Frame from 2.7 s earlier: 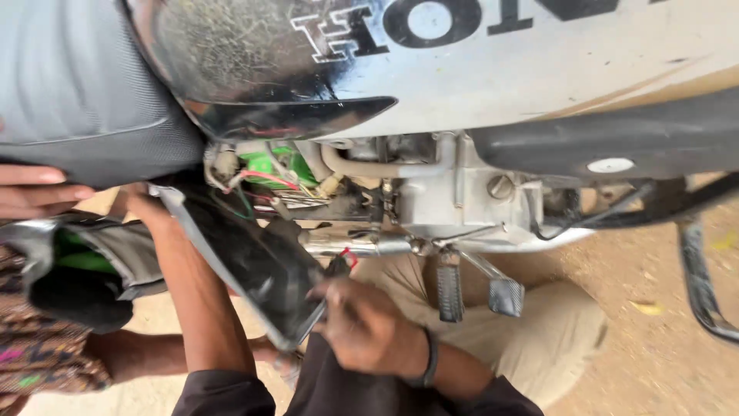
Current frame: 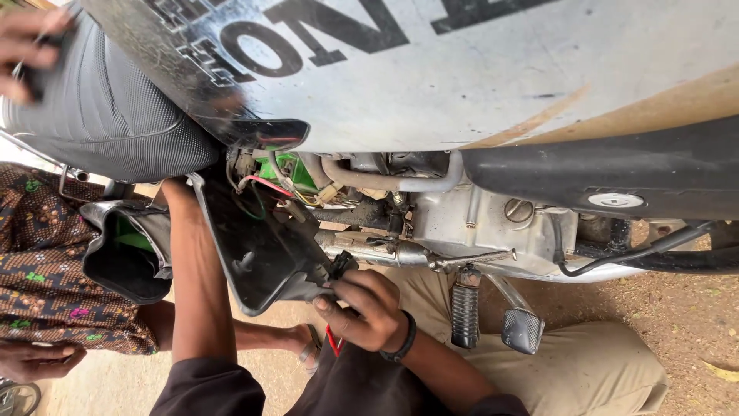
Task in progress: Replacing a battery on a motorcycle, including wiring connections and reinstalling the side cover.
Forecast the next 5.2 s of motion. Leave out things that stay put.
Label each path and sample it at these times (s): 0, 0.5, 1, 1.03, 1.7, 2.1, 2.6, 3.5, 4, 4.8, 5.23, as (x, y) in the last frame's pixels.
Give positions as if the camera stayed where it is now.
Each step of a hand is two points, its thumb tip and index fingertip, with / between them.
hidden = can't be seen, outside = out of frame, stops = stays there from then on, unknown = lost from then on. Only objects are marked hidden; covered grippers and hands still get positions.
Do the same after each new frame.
black and blue motorcycle side cover: (260, 245) (264, 242) (265, 227) (266, 231) (326, 191) (317, 185) (310, 187) (310, 185) (305, 188) (291, 200) (321, 236)
right hand: (321, 303)/(315, 298) (321, 292)/(318, 274) (324, 271)/(332, 253) (328, 270)/(336, 253) (361, 238)/(419, 208) (367, 221)/(416, 192) (379, 223)/(415, 190) (380, 213)/(402, 187) (371, 215)/(392, 188) (329, 236)/(359, 198) (421, 286)/(437, 263)

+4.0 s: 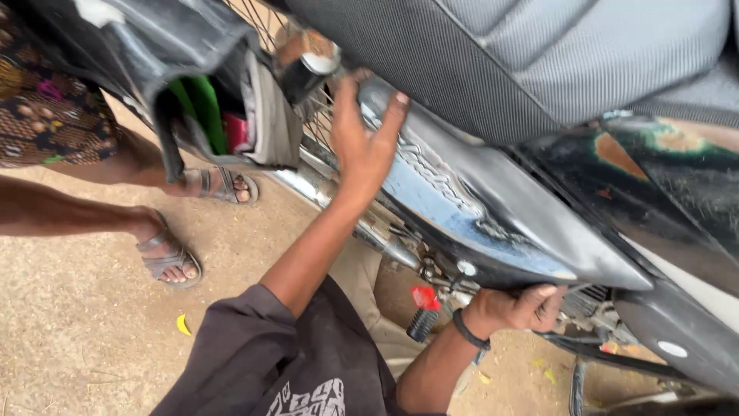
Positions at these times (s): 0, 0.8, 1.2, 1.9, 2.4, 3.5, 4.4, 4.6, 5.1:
black and blue motorcycle side cover: (485, 202) (475, 214) (469, 264) (448, 261) (436, 234) (483, 219) (487, 198) (479, 193) (475, 199)
left hand: (401, 98)/(372, 76) (392, 94)/(382, 84) (391, 140)/(397, 130) (361, 186)/(363, 138) (367, 122)/(371, 92) (391, 101)/(376, 78) (401, 144)/(361, 78) (408, 152)/(353, 84) (411, 161)/(361, 91)
right hand: (557, 291)/(560, 263) (546, 311)/(563, 274) (564, 365)/(560, 340) (574, 391)/(560, 383) (533, 363)/(522, 360) (541, 325)/(555, 291) (572, 287)/(577, 267) (561, 284)/(570, 262) (563, 284)/(582, 256)

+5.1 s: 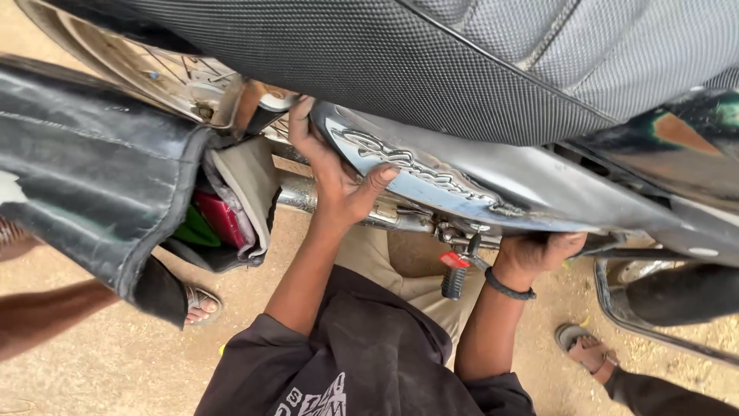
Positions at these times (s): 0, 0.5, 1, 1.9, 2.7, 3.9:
black and blue motorcycle side cover: (468, 183) (480, 185) (479, 184) (470, 182) (463, 184) (494, 189)
left hand: (392, 172)/(307, 108) (398, 181)/(318, 95) (397, 179)/(346, 100) (383, 164)/(328, 95) (367, 157)/(308, 98) (392, 159)/(295, 84)
right hand: (571, 233)/(581, 197) (566, 236)/(574, 203) (569, 235)/(579, 198) (576, 239)/(592, 189) (564, 231)/(562, 220) (593, 231)/(607, 203)

